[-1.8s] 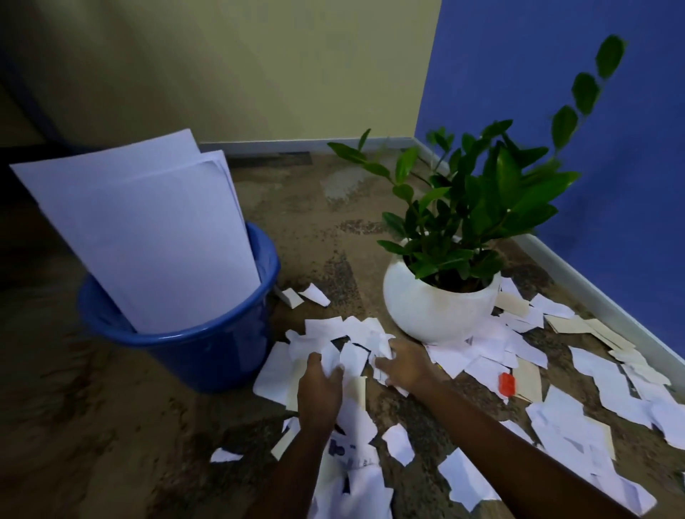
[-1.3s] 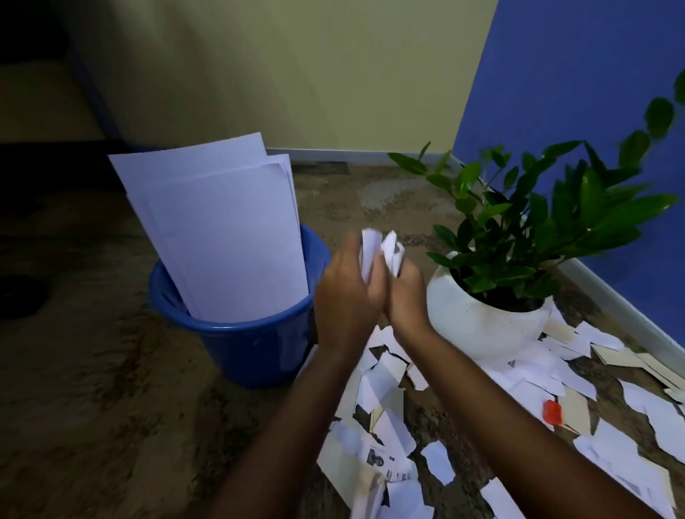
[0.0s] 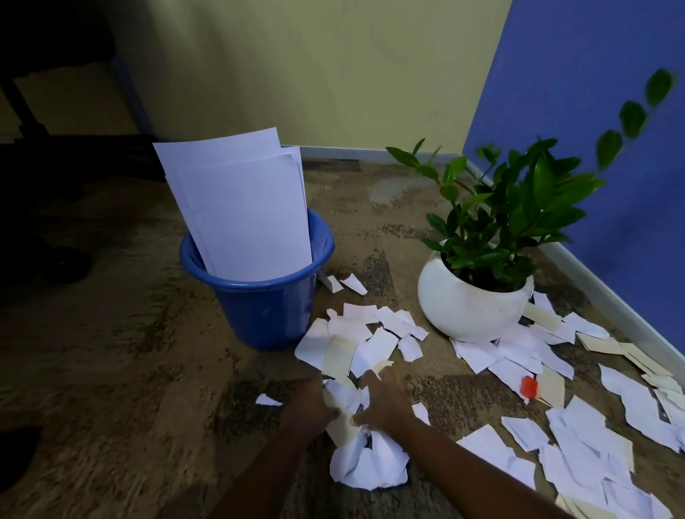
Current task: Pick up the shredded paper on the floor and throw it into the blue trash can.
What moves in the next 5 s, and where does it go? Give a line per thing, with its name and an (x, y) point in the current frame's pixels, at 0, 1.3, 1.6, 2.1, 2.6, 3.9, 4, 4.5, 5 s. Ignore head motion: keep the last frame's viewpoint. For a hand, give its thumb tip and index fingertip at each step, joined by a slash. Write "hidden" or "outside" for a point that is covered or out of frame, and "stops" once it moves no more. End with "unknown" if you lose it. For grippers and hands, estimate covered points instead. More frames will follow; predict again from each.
bunch of white and beige paper scraps: (348, 412) (379, 395) (370, 299) (279, 262) hidden hidden hidden hidden hidden
bunch of torn white paper: (369, 467) (369, 467) (369, 467) (369, 467) (369, 467) (314, 371) (319, 350) (313, 238) hidden
left hand: (334, 407)/(322, 383) (353, 401)/(343, 391) (348, 299)/(348, 299) (259, 234)/(224, 218) (386, 451)/(374, 396) (274, 396)/(272, 389) (282, 390)/(270, 387) (308, 325)/(307, 325) (276, 207)/(260, 206)
right hand: (352, 414)/(361, 384) (401, 386)/(399, 375) (380, 282)/(381, 275) (292, 231)/(302, 218) (374, 404)/(371, 375) (328, 365)/(328, 366) (335, 351)/(333, 348) (324, 241)/(326, 233) (363, 296)/(361, 284)

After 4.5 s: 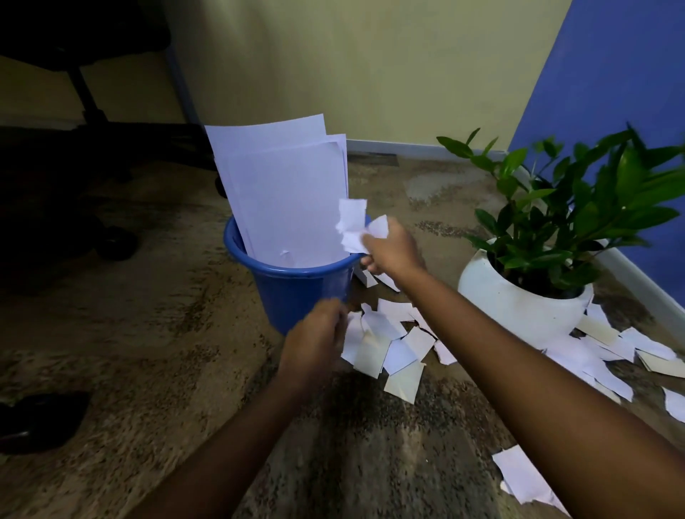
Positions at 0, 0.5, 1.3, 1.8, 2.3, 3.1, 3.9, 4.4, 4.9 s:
bunch of white and cream paper scraps: (375, 351) (375, 351) (375, 351) (375, 342) (375, 342) (390, 347) (406, 202) (330, 233) (298, 264)
left hand: (346, 317)/(346, 317) (321, 194)/(304, 193) (380, 299)/(394, 288) (374, 352)/(354, 318) (370, 339)/(349, 322) (390, 352)/(373, 341) (405, 207)/(394, 185) (302, 215)/(277, 183) (387, 320)/(403, 287)
right hand: (367, 232)/(369, 224) (403, 291)/(401, 279) (405, 374)/(406, 321) (391, 365)/(388, 314) (383, 347)/(374, 305) (403, 346)/(415, 336) (418, 203)/(426, 200) (343, 232)/(347, 209) (387, 323)/(396, 304)

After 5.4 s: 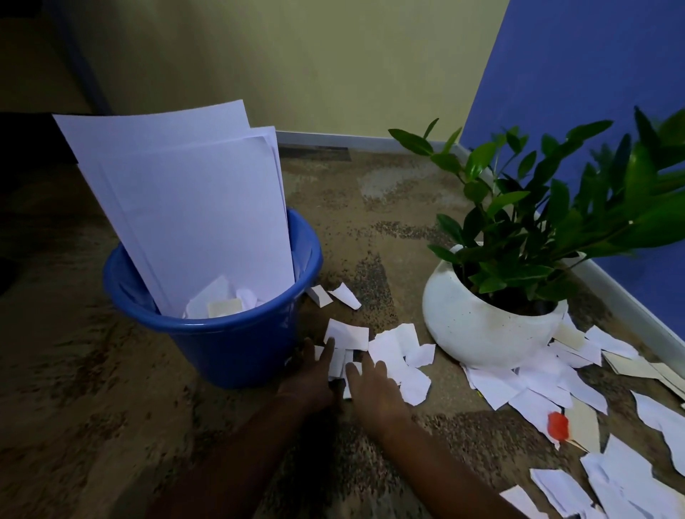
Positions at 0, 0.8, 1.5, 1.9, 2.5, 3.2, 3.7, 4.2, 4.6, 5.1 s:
handful of white paper scraps: (342, 353) (330, 365) (358, 333) (308, 224) (237, 293) stops
handful of torn white paper pieces: (402, 358) (402, 358) (402, 358) (402, 358) (402, 358) (390, 375) (383, 347) (376, 347) (384, 344) (391, 310)
left hand: (343, 388)/(333, 335) (320, 376)/(314, 357) (341, 325)/(341, 316) (269, 208)/(261, 196) (348, 294)/(368, 244) (356, 379)/(346, 359) (349, 385)/(344, 381) (362, 360)/(354, 366) (383, 352)/(364, 365) (376, 312)/(373, 292)
right hand: (346, 390)/(346, 359) (338, 350)/(340, 337) (370, 339)/(370, 350) (318, 237)/(330, 224) (358, 265)/(353, 251) (395, 396)/(407, 370) (397, 367)/(391, 346) (382, 349)/(389, 337) (403, 348)/(401, 341) (396, 320)/(389, 315)

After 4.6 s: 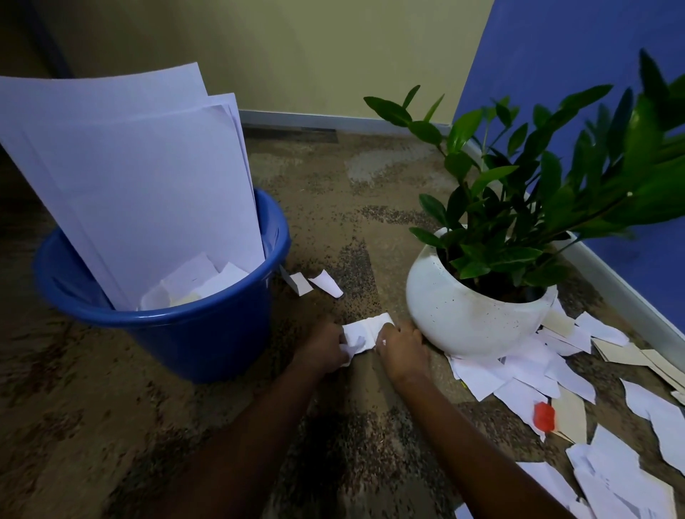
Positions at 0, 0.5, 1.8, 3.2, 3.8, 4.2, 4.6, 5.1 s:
handful of torn white paper pieces: (365, 334) (370, 298) (198, 274) (198, 274) (198, 274) (198, 274) hidden hidden
small tapered white paper scrap: (326, 284) (326, 284) hidden (332, 247) hidden hidden hidden hidden
bundle of white and beige paper pieces: hidden hidden hidden hidden hidden outside outside (518, 473)
left hand: (363, 342)/(343, 356) (353, 300)/(350, 279) (342, 281)/(347, 222) (324, 344)/(311, 316) unknown
right hand: (385, 338)/(383, 330) (376, 308)/(369, 303) (355, 231)/(333, 229) (337, 265)/(340, 265) (253, 255)/(239, 224) (504, 415)/(496, 386) outside/(565, 470) (584, 485)/(553, 453)

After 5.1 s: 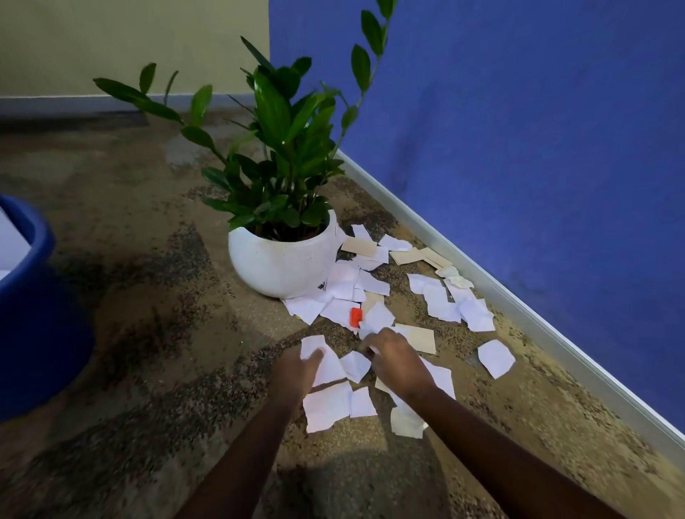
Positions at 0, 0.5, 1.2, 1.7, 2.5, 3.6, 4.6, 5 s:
bundle of white and beige paper pieces: (348, 364) (327, 389) (358, 400) (339, 389) (70, 241) outside hidden hidden
stack of torn white paper pieces: hidden (332, 353) (332, 353) (332, 353) (332, 353) (332, 353) (340, 356) (350, 360)
left hand: (317, 349)/(308, 351) (322, 361)/(334, 364) (343, 416)/(320, 376) (333, 403)/(308, 387) (47, 257)/(47, 271) (183, 326)/(180, 284) (346, 381)/(335, 337) (340, 380)/(314, 329)
right hand: (376, 350)/(359, 339) (325, 387)/(308, 368) (381, 419)/(391, 374) (338, 401)/(344, 364) (70, 264)/(95, 231) (200, 298)/(196, 291) (413, 386)/(432, 353) (358, 385)/(384, 345)

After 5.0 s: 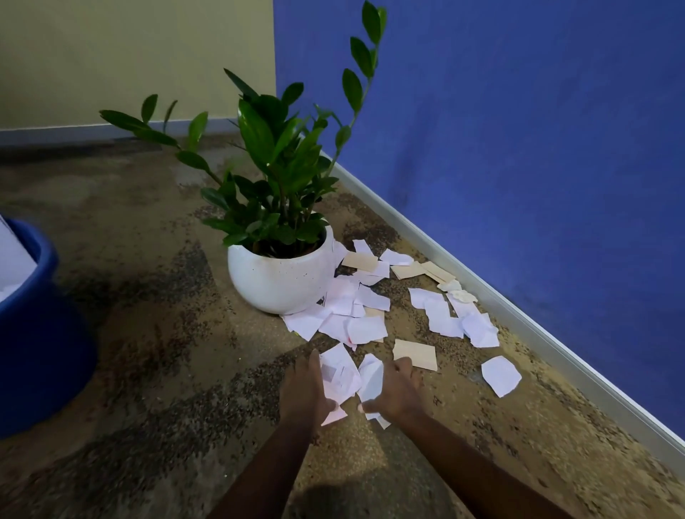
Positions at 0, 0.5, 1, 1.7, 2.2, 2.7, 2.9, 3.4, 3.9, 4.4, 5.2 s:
stack of torn white paper pieces: (349, 377) (333, 367) (308, 388) (268, 412) (240, 396) (138, 316) (41, 268) outside stops
beige paper piece: (383, 399) (383, 399) (383, 399) (371, 386) (318, 370) (253, 351) (140, 297) (74, 299) (6, 301) stops
small square white paper scrap: hidden hidden (297, 393) (297, 393) (297, 393) (297, 393) (297, 393) (297, 393) (297, 393) (294, 395) (274, 375)
left hand: (337, 398)/(312, 345) (312, 375)/(300, 383) (310, 407)/(319, 397) (268, 404)/(250, 393) (237, 386)/(216, 368) (126, 305)/(115, 299) (27, 258)/(26, 254) outside (143, 320)/(120, 267) (285, 395)/(270, 365) (269, 385)/(256, 358)
right hand: (356, 402)/(383, 361) (346, 367)/(361, 342) (302, 384)/(310, 370) (314, 417)/(342, 367) (312, 419)/(308, 385) (242, 346)/(236, 323) (119, 282)/(117, 267) outside (218, 316)/(219, 308) (279, 415)/(284, 385) (289, 335)/(302, 311)

